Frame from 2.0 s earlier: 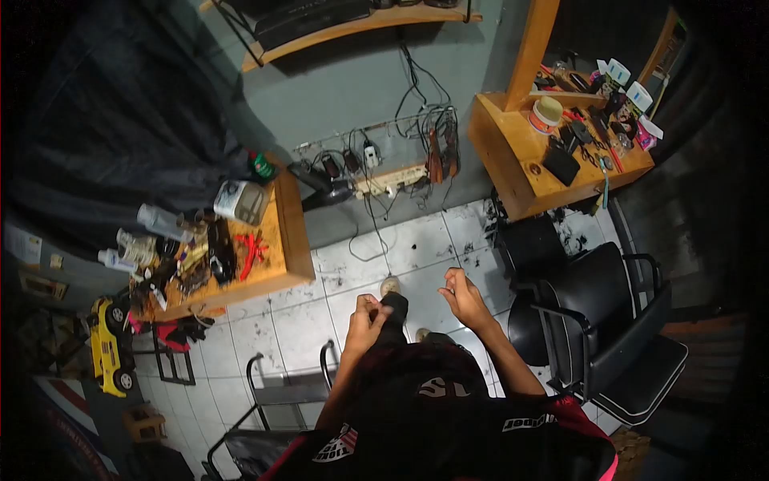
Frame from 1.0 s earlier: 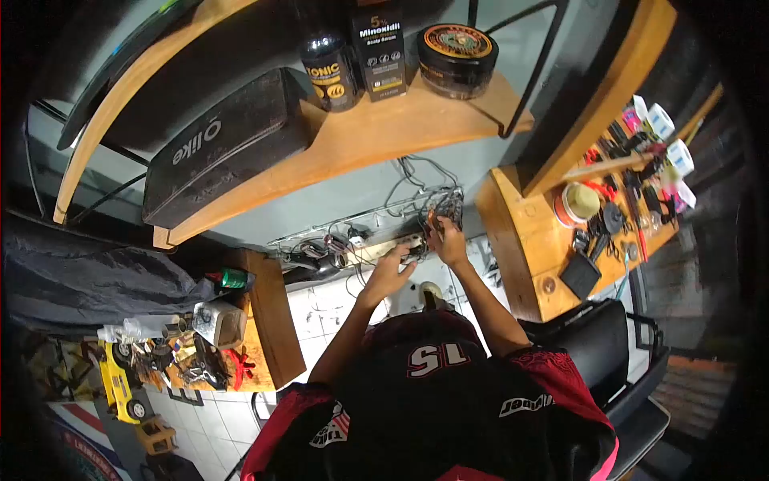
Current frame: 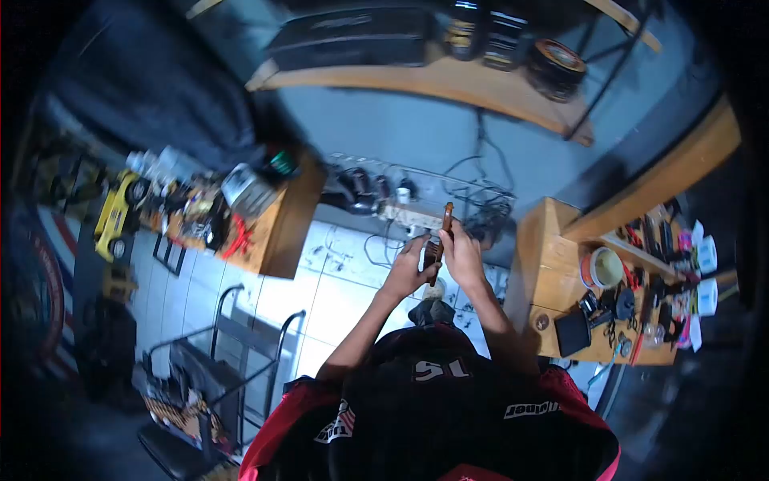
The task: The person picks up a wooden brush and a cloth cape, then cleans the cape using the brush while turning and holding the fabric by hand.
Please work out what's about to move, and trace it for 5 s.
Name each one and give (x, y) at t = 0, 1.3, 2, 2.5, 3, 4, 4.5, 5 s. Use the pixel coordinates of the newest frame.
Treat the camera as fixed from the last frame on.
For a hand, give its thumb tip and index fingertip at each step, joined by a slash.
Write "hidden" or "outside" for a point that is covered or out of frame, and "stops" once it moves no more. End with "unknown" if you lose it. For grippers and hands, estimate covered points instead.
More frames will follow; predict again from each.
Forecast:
wooden brush: (440, 247) (290, 463) outside outside (175, 466) (138, 382) (162, 393) (143, 383)
brown and gold striped cape: (186, 421) (186, 421) (186, 421) (186, 421) (186, 421) (186, 421) (186, 421) (160, 401)
left hand: (436, 264)/(427, 236) (271, 480)/outside outside outside (162, 474)/(153, 469) (120, 387)/(119, 383) (127, 387)/(127, 385) (133, 385)/(141, 386)
right hand: (443, 231)/(447, 224) (255, 477)/(261, 476) outside outside (161, 472)/(163, 469) (121, 395)/(125, 393) (133, 393)/(137, 399) (114, 387)/(117, 387)

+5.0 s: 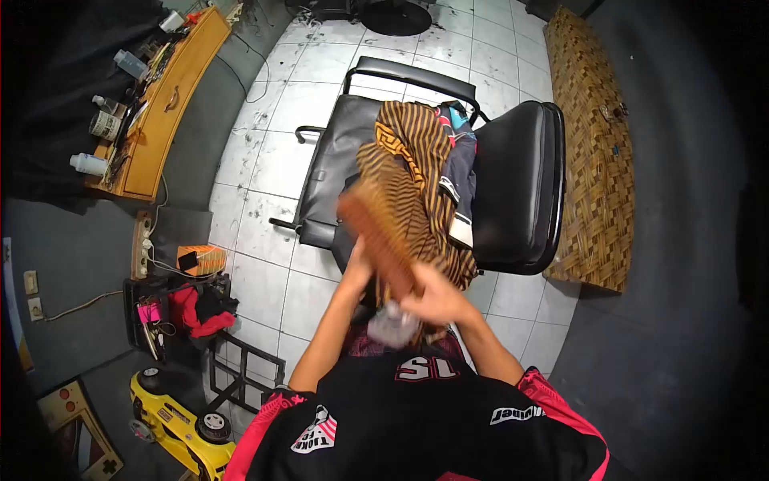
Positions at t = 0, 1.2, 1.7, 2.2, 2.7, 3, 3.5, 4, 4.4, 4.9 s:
wooden brush: (379, 240) (465, 414) outside (493, 473) (454, 426) outside (416, 435) (420, 413) (352, 449) (434, 401)
brown and gold striped cape: (411, 198) (441, 361) (453, 412) (493, 453) (445, 428) outside (406, 437) (390, 418) (399, 460) (391, 418)
left hand: (378, 238)/(381, 230) (447, 455)/(448, 436) outside/(482, 472) outside (444, 471)/(441, 467) outside (422, 477)/(421, 472) (448, 462)/(443, 456) outside (438, 476)/(438, 471)
right hand: (399, 296)/(394, 274) (469, 431)/(465, 420) (485, 480)/(476, 478) (516, 457)/(509, 465) (476, 420)/(471, 417) outside (438, 431)/(430, 429) (442, 405)/(436, 400) (380, 441)/(374, 444) (453, 399)/(445, 397)

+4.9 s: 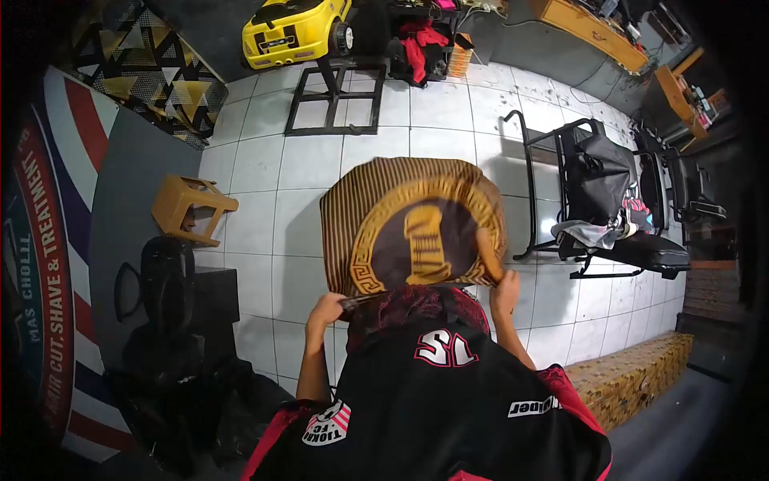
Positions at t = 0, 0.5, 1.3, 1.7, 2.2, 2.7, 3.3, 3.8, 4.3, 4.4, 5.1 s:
wooden brush: (489, 256) (471, 248) (434, 217) (436, 242) (485, 162) (479, 285) (397, 226) (472, 195) (486, 280) (487, 291) (463, 236)
brown and gold striped cape: (411, 228) (400, 261) (375, 266) (437, 242) (458, 161) (458, 182) (425, 186) (429, 224) (394, 222) (407, 226) (394, 209)
left hand: (343, 310)/(351, 308) (343, 257)/(340, 252) (412, 226)/(425, 231) (400, 217)/(412, 207) (470, 160)/(458, 127) (371, 123)/(333, 87) (368, 128)/(368, 103) (413, 165)/(415, 167) (256, 163)/(261, 132) (295, 155)/(307, 136) (259, 129)/(253, 158)
right hand: (495, 278)/(501, 265) (485, 281)/(494, 272) (427, 265)/(444, 250) (449, 290)/(460, 274) (494, 231)/(476, 224) (476, 294)/(471, 308) (429, 249)/(430, 246) (481, 227)/(473, 243) (478, 289)/(477, 281) (491, 299)/(491, 293) (468, 289)/(470, 289)

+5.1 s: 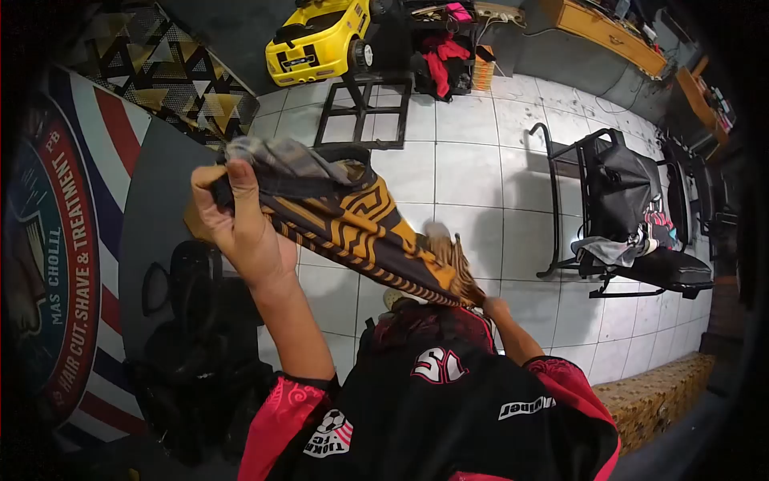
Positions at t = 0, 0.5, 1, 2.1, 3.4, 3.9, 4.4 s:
wooden brush: (472, 253) (416, 168) (493, 284) (389, 181) (436, 230) (444, 292) (356, 243)
brown and gold striped cape: (354, 228) (401, 257) (398, 235) (375, 250) (360, 258) (322, 260) (325, 261)
left hand: (239, 166)/(238, 187) (387, 218)/(401, 183) (361, 232)/(339, 169) (347, 178)/(310, 184) (336, 222)/(280, 194) (228, 223)/(197, 231) (276, 204)/(248, 199)
right hand: (483, 306)/(485, 306) (441, 226)/(440, 229) (492, 293)/(494, 301) (427, 236)/(426, 235) (455, 248)/(461, 262) (467, 298)/(470, 297) (396, 268)/(396, 274)

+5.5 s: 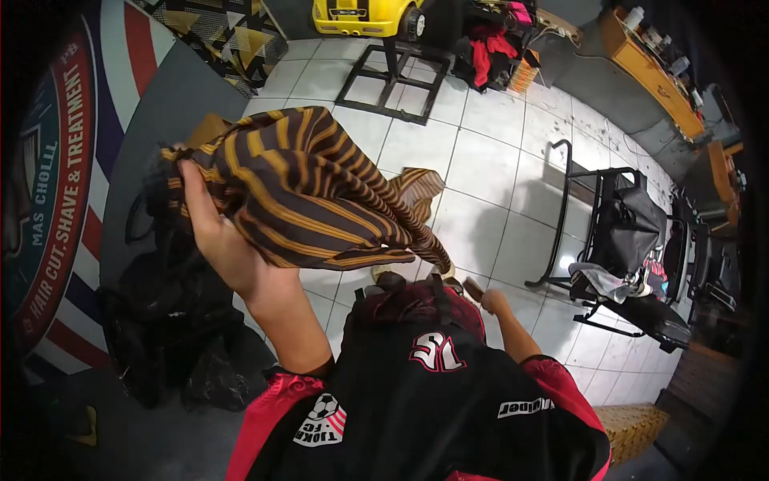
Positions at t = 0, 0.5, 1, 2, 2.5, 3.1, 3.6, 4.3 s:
wooden brush: (475, 291) (479, 254) (482, 192) (439, 176) (472, 194) (465, 252) (422, 211) (412, 174)
brown and gold striped cape: (318, 192) (380, 180) (381, 201) (393, 172) (414, 204) (402, 205) (399, 177) (408, 190)
left hand: (183, 170)/(225, 128) (351, 145)/(353, 135) (308, 141)/(317, 135) (382, 148)/(373, 140) (401, 157)/(382, 154) (356, 129)/(350, 139) (327, 118)/(329, 103) (342, 92)/(366, 118)
right hand: (480, 298)/(486, 303) (397, 240)/(396, 228) (483, 237)/(475, 246) (441, 243)/(442, 231) (475, 230)/(470, 241) (468, 268)/(471, 275) (433, 238)/(437, 237) (432, 239)/(432, 226)

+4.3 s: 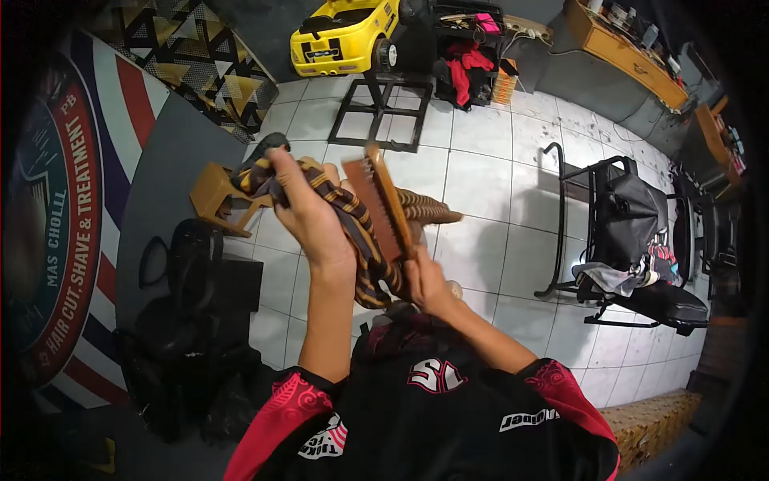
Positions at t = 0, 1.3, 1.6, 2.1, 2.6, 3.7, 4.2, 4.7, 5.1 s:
wooden brush: (382, 204) (420, 245) (363, 302) (403, 240) hidden (375, 235) (420, 222) (433, 263) (374, 216)
brown and gold striped cape: (348, 222) (339, 268) (321, 281) (336, 271) (332, 279) (302, 226) (299, 205) (311, 183) (365, 173)
left hand: (278, 151)/(306, 167) (208, 289)/(227, 292) (187, 330)/(206, 323) (257, 289)/(265, 312) (203, 317)/(239, 323) (290, 200)/(282, 166) (249, 140)/(241, 164) (214, 106)/(225, 129) (310, 106)/(322, 104)
right hand: (408, 263)/(408, 251) (451, 252)/(463, 263) (400, 290)/(413, 296) (433, 232)/(451, 231) (451, 263)/(459, 261) (392, 271)/(394, 275) (450, 255)/(452, 255) (445, 270)/(452, 272) (401, 262)/(398, 236)

